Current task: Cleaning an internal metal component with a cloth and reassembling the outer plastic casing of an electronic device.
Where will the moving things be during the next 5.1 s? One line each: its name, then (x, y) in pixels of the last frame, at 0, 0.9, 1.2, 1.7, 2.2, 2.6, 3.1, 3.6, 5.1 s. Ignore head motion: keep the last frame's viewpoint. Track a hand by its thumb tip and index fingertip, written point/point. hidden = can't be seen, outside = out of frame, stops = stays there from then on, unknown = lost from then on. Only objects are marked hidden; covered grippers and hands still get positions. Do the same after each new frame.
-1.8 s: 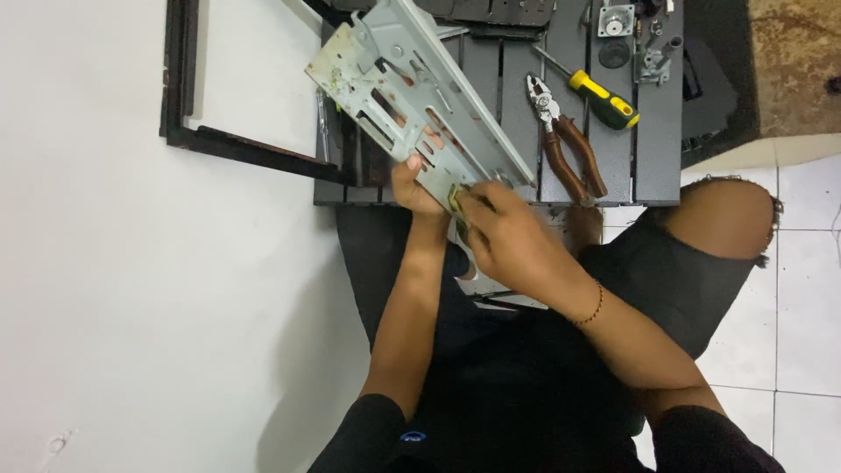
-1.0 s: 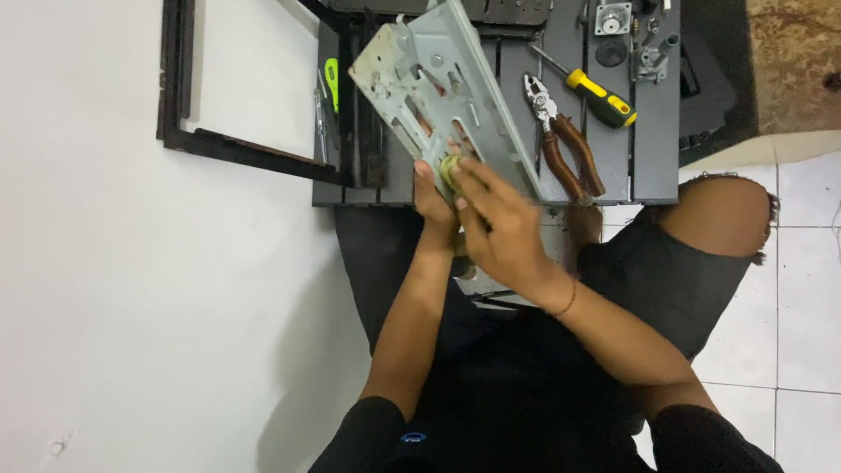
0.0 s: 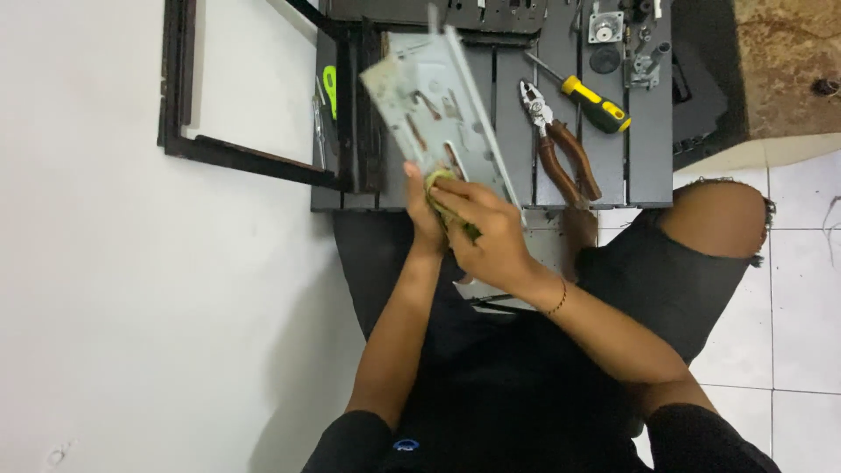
grey slotted metal bracket: (444, 138) (474, 179) (474, 176) (458, 186) (433, 166) (368, 146) (459, 164) (469, 167) (487, 150)
green cloth: (449, 200) (477, 225) (476, 224) (472, 243) (513, 193) (571, 268) (506, 150) (518, 164) (524, 172)
left hand: (403, 168)/(440, 149) (440, 201)/(464, 174) (449, 196)/(455, 164) (431, 193)/(428, 159) (435, 186)/(409, 148) (391, 181)/(355, 142) (475, 199)/(429, 144) (466, 189)/(434, 135) (482, 176)/(470, 158)
right hand: (451, 210)/(431, 188) (466, 197)/(459, 171) (469, 196)/(462, 180) (457, 220)/(444, 218) (531, 181)/(534, 162) (615, 246)/(603, 244) (483, 185)/(479, 168) (513, 177)/(504, 158) (510, 186)/(529, 197)

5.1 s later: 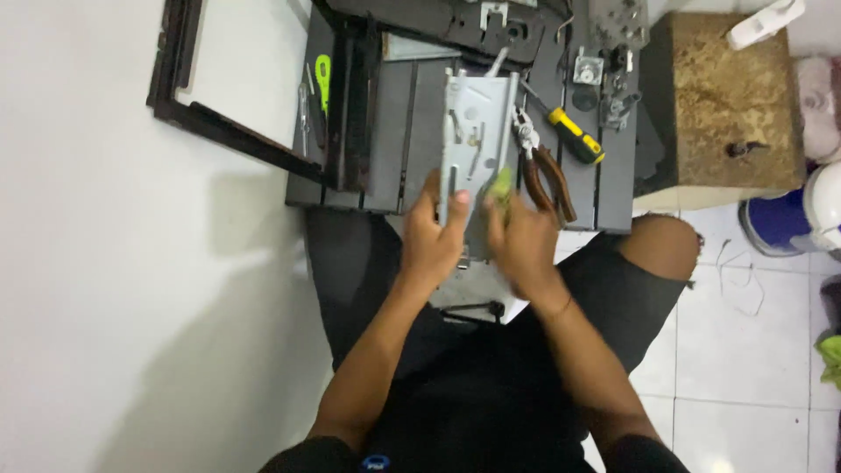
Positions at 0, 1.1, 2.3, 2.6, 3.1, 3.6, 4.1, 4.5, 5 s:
grey slotted metal bracket: (474, 164) (473, 199) (434, 174) (450, 193) (431, 200) (449, 225) (452, 200) (454, 199) (465, 223)
green cloth: (499, 191) (512, 185) (489, 252) (474, 261) (446, 247) (483, 198) (464, 235) (467, 211) (490, 206)
left hand: (472, 190)/(453, 171) (482, 233)/(462, 205) (473, 227)/(427, 182) (458, 211)/(432, 173) (401, 194)/(462, 204) (424, 181)/(453, 208) (427, 179)/(451, 206) (427, 179)/(458, 198) (434, 190)/(474, 201)
right hand: (485, 203)/(501, 216) (499, 181)/(505, 195) (485, 247)/(496, 240) (463, 304)/(456, 313) (434, 319)/(425, 286) (481, 233)/(483, 217) (460, 309)/(444, 286) (461, 290)/(447, 261) (489, 243)/(482, 212)

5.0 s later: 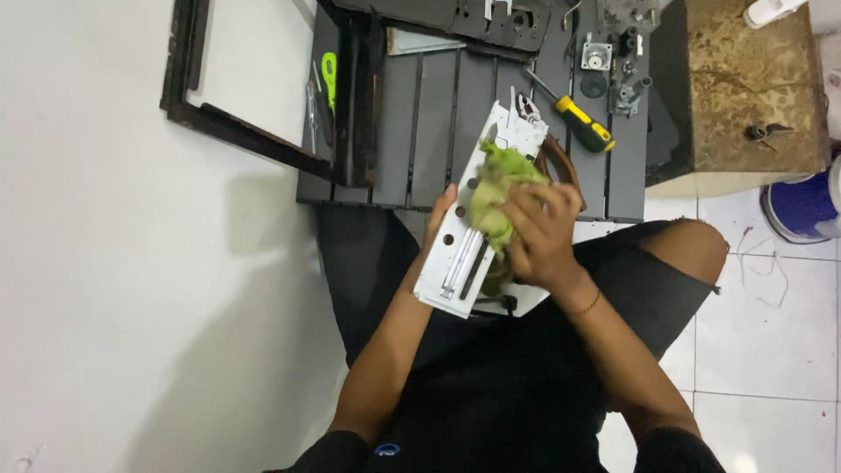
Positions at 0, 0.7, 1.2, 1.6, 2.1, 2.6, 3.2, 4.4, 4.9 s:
grey slotted metal bracket: (476, 213) (477, 211) (480, 218) (483, 223) (482, 228) (461, 222) (456, 232) (447, 220) (454, 221)
green cloth: (499, 194) (498, 203) (531, 210) (557, 180) (563, 167) (552, 159) (564, 183) (510, 191) (477, 215)
left hand: (444, 181)/(484, 191) (444, 178)/(484, 189) (439, 185)/(487, 210) (453, 200)/(490, 224) (447, 195)/(484, 221) (416, 189)/(511, 217) (406, 188)/(487, 245) (393, 195)/(489, 227) (414, 198)/(461, 218)
right hand: (499, 232)/(492, 201) (513, 235)/(505, 209) (555, 213)/(546, 192) (563, 170)/(570, 164) (572, 166)/(560, 156) (569, 141)/(572, 127) (570, 194)/(581, 172) (503, 185)/(507, 169) (471, 241)/(472, 219)

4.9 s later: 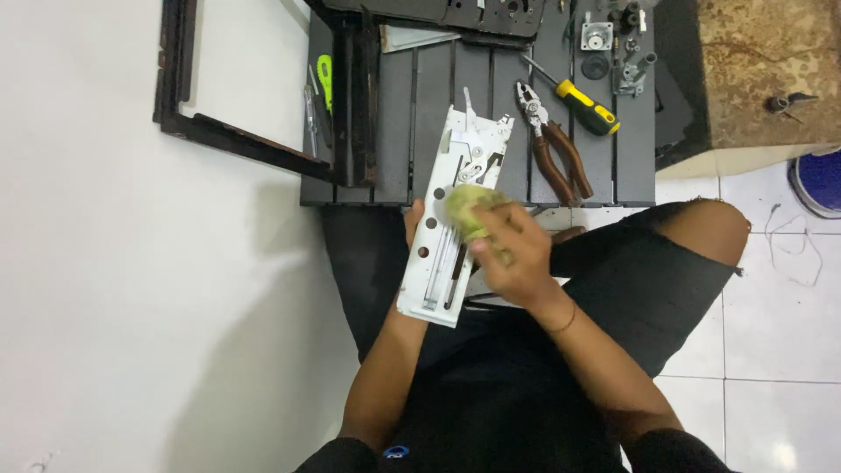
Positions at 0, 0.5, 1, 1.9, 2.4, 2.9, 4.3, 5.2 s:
grey slotted metal bracket: (453, 217) (470, 232) (470, 222) (486, 244) (441, 212) (469, 236) stops
green cloth: (473, 210) (517, 164) (500, 196) (624, 156) (507, 226) (508, 129) stops
left hand: (412, 196)/(459, 213) (438, 205)/(486, 220) (436, 197)/(483, 208) (462, 230)/(503, 232) (387, 219)/(453, 171) (445, 243)/(471, 212) (459, 254)/(466, 197) (475, 254)/(468, 202)
right hand: (467, 237)/(469, 214) (507, 174)/(510, 157) (483, 212)/(482, 187) (691, 164)/(706, 128) (494, 238)/(511, 187) (539, 130)/(529, 115) (509, 120)/(492, 113) (506, 110)/(491, 116)

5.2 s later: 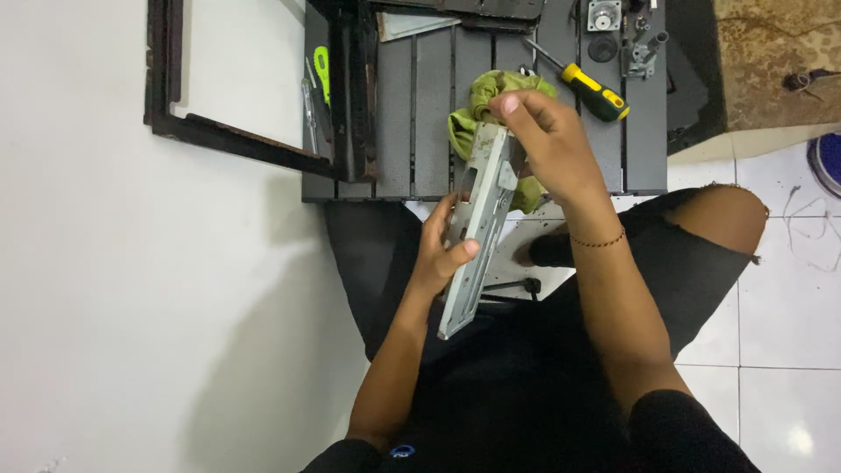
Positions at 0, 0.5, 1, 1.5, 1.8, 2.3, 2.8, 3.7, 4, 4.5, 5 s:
left hand: (479, 245)/(472, 190) (474, 250)/(467, 190) (472, 241)/(469, 194) (451, 249)/(465, 192) (452, 250)/(470, 191) (454, 255)/(470, 191) (455, 255)/(473, 189) (457, 260)/(472, 191) (459, 262)/(475, 191) (458, 261)/(474, 193) (439, 258)/(465, 197)
right hand: (510, 92)/(495, 99) (525, 100)/(498, 104) (518, 92)/(491, 107) (558, 126)/(568, 129) (524, 222)/(559, 243) (527, 261)/(555, 282) (520, 286)/(549, 308) (526, 293)/(554, 325) (523, 294)/(547, 309) (527, 291)/(554, 301) (552, 261)/(568, 273)

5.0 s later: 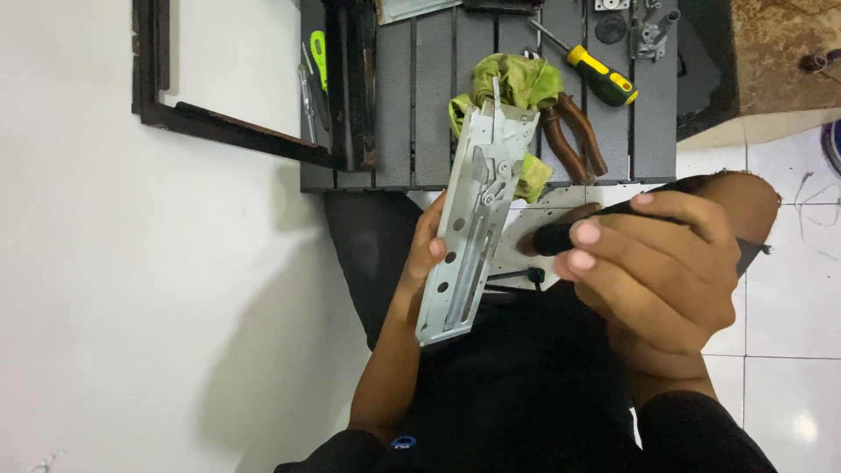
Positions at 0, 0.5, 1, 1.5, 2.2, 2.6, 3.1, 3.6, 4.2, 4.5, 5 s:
grey slotted metal bracket: (474, 223) (487, 206) (490, 192) (496, 193) (494, 184) (478, 219) (471, 213) (480, 208) (482, 209) stops
left hand: (440, 248)/(467, 184) (441, 226)/(471, 183) (432, 221)/(479, 181) (422, 227)/(465, 188) (407, 245)/(447, 203) (421, 238)/(462, 195) (426, 234)/(473, 181) (469, 237)/(466, 173) (472, 238)/(466, 170) (467, 231)/(467, 171) (481, 231)/(474, 174)
right hand: (556, 251)/(572, 262) (573, 180)/(587, 208) (528, 193)/(540, 197) (530, 188)/(541, 200) (435, 281)/(431, 242) (520, 184)/(540, 161) (542, 79)/(544, 65) (503, 84)/(495, 76) (519, 76)/(488, 94) (515, 74)/(493, 95) (517, 81)/(499, 104)

